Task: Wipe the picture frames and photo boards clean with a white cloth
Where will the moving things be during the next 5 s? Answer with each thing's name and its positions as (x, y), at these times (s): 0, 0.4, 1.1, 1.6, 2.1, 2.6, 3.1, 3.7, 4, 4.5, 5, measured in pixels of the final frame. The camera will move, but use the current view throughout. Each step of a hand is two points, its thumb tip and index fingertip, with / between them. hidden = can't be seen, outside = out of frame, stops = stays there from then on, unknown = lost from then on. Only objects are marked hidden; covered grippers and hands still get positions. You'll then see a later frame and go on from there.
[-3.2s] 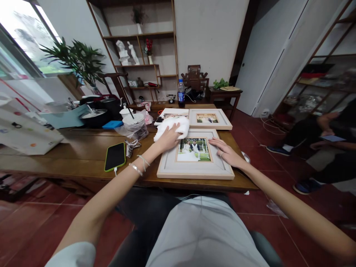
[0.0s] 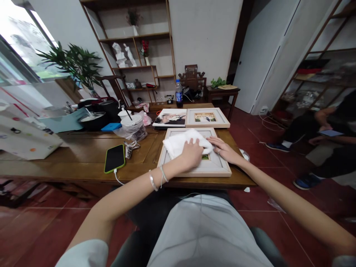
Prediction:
white folded cloth: (187, 144) (201, 128) (167, 132) (180, 131) (168, 160) (168, 131) (169, 154) (169, 131) (171, 138) (173, 163) (169, 134)
left hand: (201, 153)/(202, 150) (201, 135)/(208, 133) (171, 139)/(176, 139) (183, 138)/(190, 137) (176, 171)/(181, 174) (176, 140)/(180, 136) (178, 166)/(183, 164) (180, 140)/(181, 136) (182, 147)/(184, 144) (186, 176)/(188, 174) (184, 140)/(183, 138)

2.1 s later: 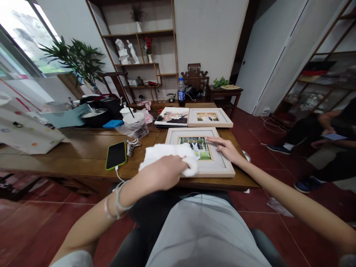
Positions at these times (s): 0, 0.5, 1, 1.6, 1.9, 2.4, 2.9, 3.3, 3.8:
white folded cloth: (170, 159) (170, 129) (171, 153) (171, 130) (173, 137) (175, 161) (171, 133) (174, 158) (170, 145)
left hand: (178, 170)/(183, 173) (178, 138)/(182, 135) (180, 165)/(185, 163) (182, 139)/(183, 135) (184, 146)/(186, 143) (188, 176)/(190, 174) (186, 139)/(185, 137) (188, 163)/(186, 164) (187, 149)/(186, 151)

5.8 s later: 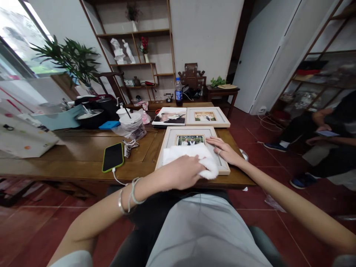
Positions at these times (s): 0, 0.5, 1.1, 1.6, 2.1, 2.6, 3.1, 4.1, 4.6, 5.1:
white folded cloth: (190, 159) (188, 142) (189, 131) (177, 148) (199, 155) (159, 151) (186, 136) (173, 162) (170, 129) (177, 163)
left hand: (199, 172)/(200, 174) (200, 153)/(203, 148) (189, 139)/(193, 140) (181, 159)/(190, 158) (207, 173)/(212, 168) (169, 161)/(172, 162) (181, 143)/(190, 139) (181, 176)/(185, 176) (178, 137)/(182, 134) (186, 178)/(186, 178)

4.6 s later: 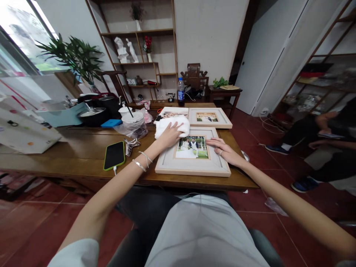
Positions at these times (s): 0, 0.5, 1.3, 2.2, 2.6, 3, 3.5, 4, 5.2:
white folded cloth: (172, 128) (178, 163) (178, 149) (184, 132) (198, 166) (200, 158) (188, 136) (201, 160) (162, 129)
left hand: (179, 137)/(183, 134) (187, 178)/(188, 179) (191, 160)/(191, 162) (194, 144)/(196, 142) (214, 186)/(210, 186) (218, 170)/(212, 170) (201, 147)/(202, 145) (212, 177)/(211, 176) (168, 134)/(171, 135)

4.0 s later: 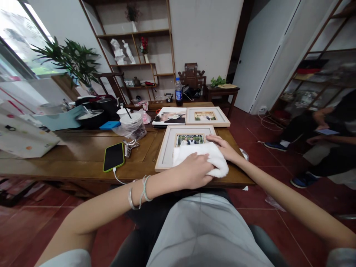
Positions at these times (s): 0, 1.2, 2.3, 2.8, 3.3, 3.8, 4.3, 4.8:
white folded cloth: (200, 159) (161, 129) (167, 156) (165, 130) (167, 147) (167, 134) (170, 142) (173, 147)
left hand: (211, 174)/(210, 173) (167, 133)/(169, 135) (177, 167)/(177, 170) (174, 133)/(173, 134) (179, 157)/(177, 159) (178, 140)/(177, 140) (182, 152)/(179, 153) (184, 155)/(185, 155)

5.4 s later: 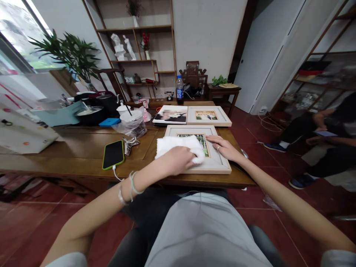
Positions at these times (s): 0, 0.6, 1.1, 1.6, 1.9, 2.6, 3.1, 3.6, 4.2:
white folded cloth: (180, 150) (176, 130) (192, 158) (185, 137) (199, 128) (181, 146) (199, 155) (157, 151) (171, 124)
left hand: (195, 161)/(189, 162) (187, 138)/(190, 135) (202, 171)/(200, 173) (195, 148)/(199, 143) (199, 135)/(205, 135) (187, 157)/(192, 158) (209, 172)/(212, 168) (167, 164)/(171, 164) (177, 131)/(181, 128)

